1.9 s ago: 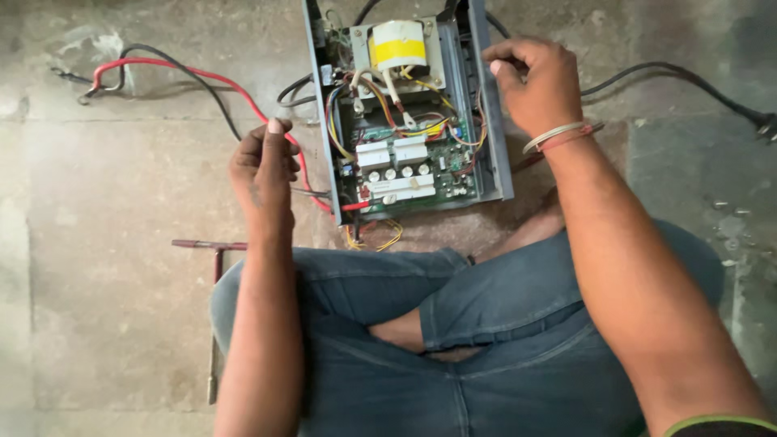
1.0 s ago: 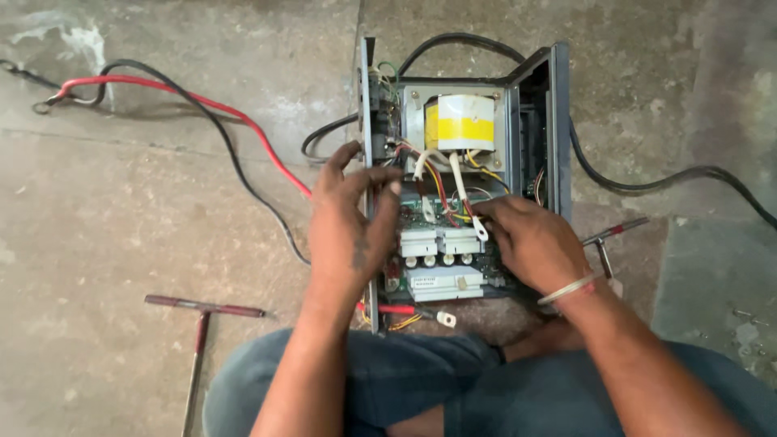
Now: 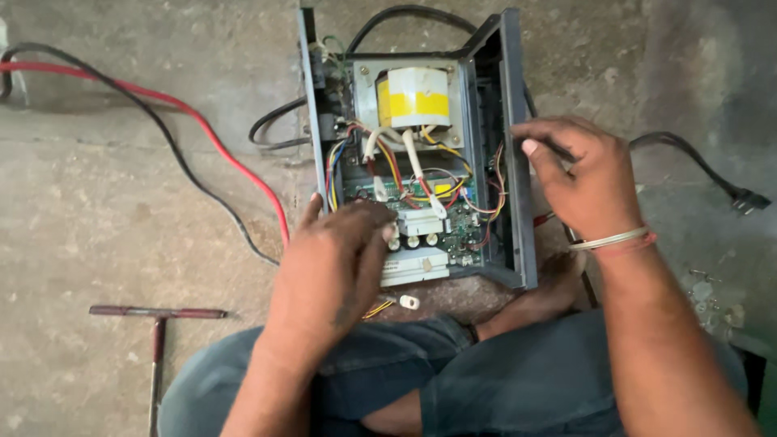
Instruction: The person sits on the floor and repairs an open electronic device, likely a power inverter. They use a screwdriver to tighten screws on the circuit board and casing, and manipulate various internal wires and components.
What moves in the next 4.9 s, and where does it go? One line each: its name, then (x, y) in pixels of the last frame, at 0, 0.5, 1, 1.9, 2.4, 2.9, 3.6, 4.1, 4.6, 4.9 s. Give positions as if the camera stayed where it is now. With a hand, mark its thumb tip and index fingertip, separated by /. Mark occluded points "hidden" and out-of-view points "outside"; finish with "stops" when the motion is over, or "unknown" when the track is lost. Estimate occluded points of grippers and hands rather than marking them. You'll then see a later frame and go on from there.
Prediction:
open power inverter: (413, 158) (418, 171) (424, 183) (452, 240) stops
thin yellow wire with white connector: (379, 308) (379, 308) (379, 308) (387, 292) (396, 296) (440, 264) (473, 223) (467, 207) (451, 214) (425, 239)
thin red wire with white connector: hidden hidden hidden hidden (410, 341) (467, 326) (503, 281) (488, 248) (470, 263) (440, 285)
left hand: (381, 233)/(389, 220) (302, 198)/(303, 186) (311, 201)/(307, 196) (323, 353)/(307, 334) (375, 404)/(363, 389) (409, 380)/(414, 345) (453, 301)/(463, 282) (450, 325)/(445, 261) (423, 277)/(419, 257) (363, 275)/(380, 266)
right hand: (527, 143)/(519, 124) (481, 249)/(470, 235) (405, 352)/(382, 312) (384, 361)/(373, 325) (438, 348)/(443, 325) (509, 301)/(512, 289) (527, 268)/(509, 254) (526, 216)/(517, 214) (515, 258)/(507, 244) (493, 290)/(485, 265)

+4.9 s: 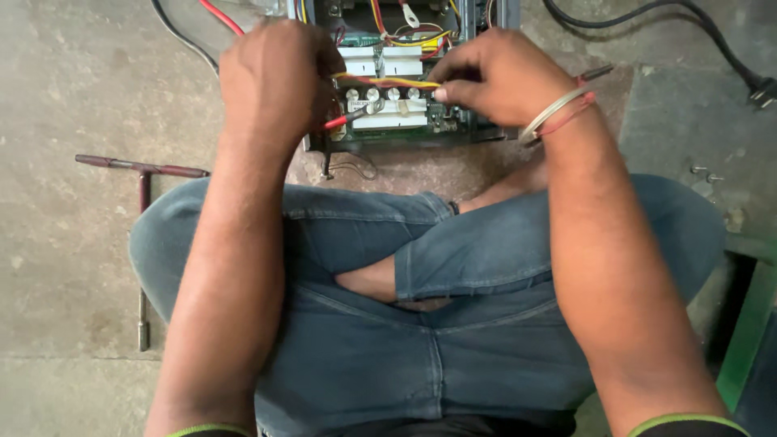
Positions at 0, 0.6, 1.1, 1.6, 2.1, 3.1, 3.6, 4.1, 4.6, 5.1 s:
thin yellow wire with white connector: (388, 81) (404, 83) (447, 100) (454, 87) (441, 65) (442, 65) (466, 60) (462, 55) (429, 49) (424, 44)
thin red wire with white connector: (388, 84) (402, 86) (452, 108) (468, 111) (464, 124) (470, 109) (484, 90) (475, 113) (486, 67) (469, 112)
left hand: (315, 73)/(332, 65) (367, 74)/(375, 65) (409, 88)/(420, 71) (432, 91)/(428, 89) (422, 84)/(425, 71) (444, 94)/(427, 93) (458, 81)/(471, 46) (449, 68)/(455, 59) (415, 52)/(410, 40) (419, 59)/(404, 42)
right hand: (440, 95)/(435, 73) (436, 113)/(441, 101) (467, 103)/(436, 82) (476, 68)/(462, 43) (484, 110)/(478, 91) (489, 83)/(480, 74) (505, 79)/(490, 66) (491, 93)/(480, 80) (506, 42)/(513, 27) (484, 102)/(472, 88)

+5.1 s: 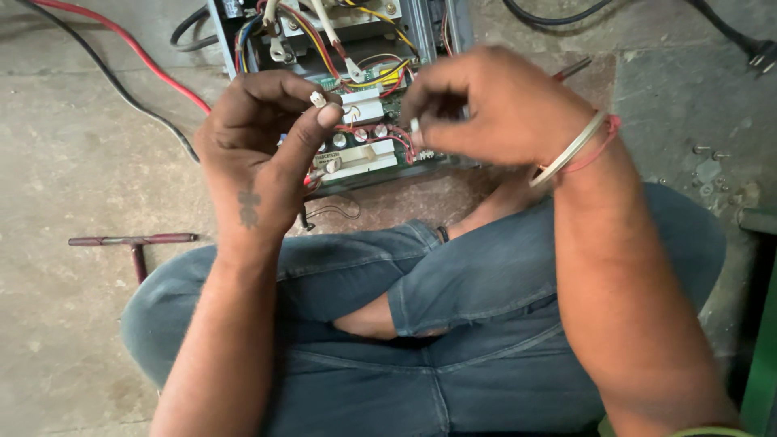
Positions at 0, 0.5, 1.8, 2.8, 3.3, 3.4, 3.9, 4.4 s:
open power inverter: (350, 67) (350, 67) (350, 67) (363, 64) (325, 80) (294, 91) (300, 97) (327, 90)
thin yellow wire with white connector: (321, 103) (351, 108) (340, 110) (320, 119) stops
thin red wire with white connector: (408, 143) (408, 129) (419, 93) (420, 157) stops
left hand: (328, 110)/(306, 94) (351, 121)/(342, 93) (328, 110)/(315, 78) (286, 128)/(253, 112) (179, 77)/(159, 38) (119, 46)/(105, 38) (376, 246)/(344, 241) (441, 203)/(429, 208)
right hand: (418, 135)/(404, 120) (408, 97)/(393, 79) (455, 39)/(446, 25) (451, 41)/(472, 29) (419, 83)/(429, 80) (404, 104)/(411, 103) (414, 125)/(440, 127) (447, 51)/(456, 59)

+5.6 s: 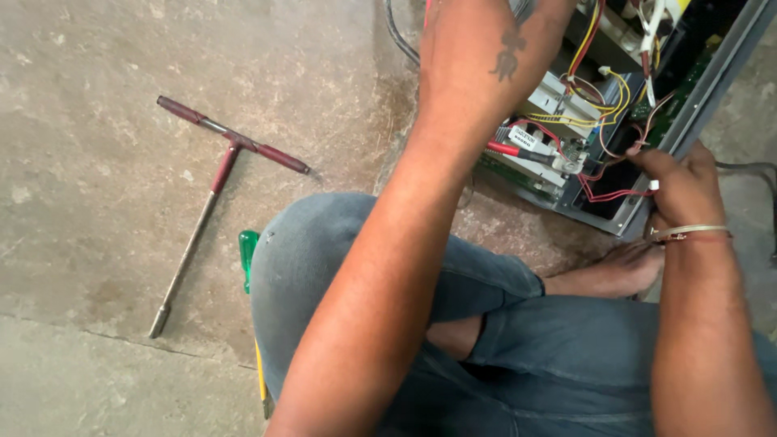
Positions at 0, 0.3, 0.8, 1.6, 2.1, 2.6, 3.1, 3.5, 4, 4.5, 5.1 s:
open power inverter: (607, 97) (612, 95) (611, 106) (606, 106) (586, 94) (581, 113) (590, 134) (606, 123) stops
green-handled screwdriver with yellow shaft: (253, 285) (253, 285) (253, 285) (253, 285) (253, 285) (221, 313) (187, 342) (406, 358) outside (548, 259) (502, 214)
left hand: outside (547, 58)/(516, 56) (539, 111)/(534, 101) (584, 61)/(542, 19) (193, 232)/(148, 209) (253, 337)/(221, 306) (184, 309)/(161, 284) (433, 406)/(424, 424) (726, 263)/(734, 240) (671, 260)/(688, 226) (660, 241)/(663, 230)
right hand: (637, 155)/(645, 127) (641, 159)/(643, 135) (668, 157)/(669, 138) (651, 162)/(664, 131) (640, 166)/(655, 142) (669, 197)/(710, 164) (718, 247)/(774, 214) unknown

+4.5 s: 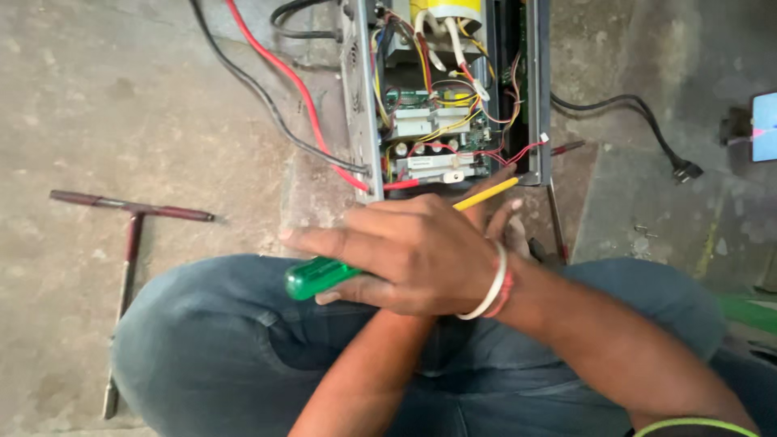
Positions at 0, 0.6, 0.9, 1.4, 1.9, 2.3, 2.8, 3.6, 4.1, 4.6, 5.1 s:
green-handled screwdriver with yellow shaft: (346, 267) (328, 232) (316, 229) (313, 232) (307, 230) (306, 226) (306, 219) (305, 214) (302, 215) (311, 217) (309, 217)
left hand: (512, 208)/(515, 175) (511, 191)/(514, 180) (508, 193)/(512, 182) (508, 192)/(513, 179) (508, 191)/(512, 179) (509, 191)/(511, 180) (517, 197)/(514, 179) (501, 193)/(501, 201) (490, 197)/(494, 189) (491, 190)/(497, 181) (491, 184)/(493, 177)
right hand: (327, 302)/(290, 229) (314, 266)/(290, 200) (316, 253)/(298, 208) (320, 249)/(297, 216) (321, 245)/(293, 215) (313, 249)/(298, 207) (310, 240)/(299, 203) (303, 243)/(301, 199) (303, 244)/(298, 201) (308, 248)/(297, 196) (310, 244)/(300, 195)

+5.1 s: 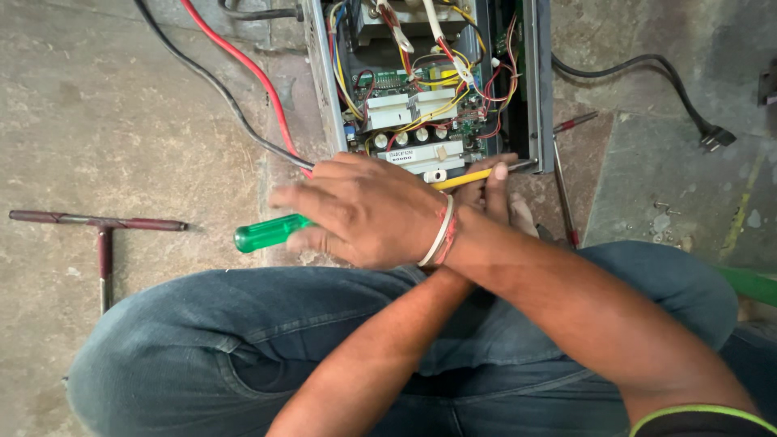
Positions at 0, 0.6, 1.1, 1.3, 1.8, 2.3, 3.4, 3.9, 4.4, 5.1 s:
open power inverter: (427, 79) (427, 79) (427, 79) (427, 79) (427, 79) (427, 79) (414, 60) (462, 76) (447, 60) (447, 60)
green-handled screwdriver with yellow shaft: (291, 227) (306, 230) (289, 235) (310, 231) (297, 248) outside outside outside (298, 360) (325, 263)
left hand: (503, 163)/(507, 152) (530, 183)/(527, 160) (530, 184)/(528, 157) (530, 179)/(528, 153) (539, 185)/(533, 159) (578, 243)/(625, 213) (526, 162)/(500, 171) (500, 237)/(490, 258) (478, 199)/(465, 199) (492, 193)/(458, 173)
right hand: (300, 251)/(283, 197) (301, 258)/(291, 206) (292, 252)/(301, 217) (302, 258)/(301, 214) (302, 247)/(327, 225) outside/(533, 378) outside outside (310, 379)/(267, 351) (338, 280)/(307, 252)

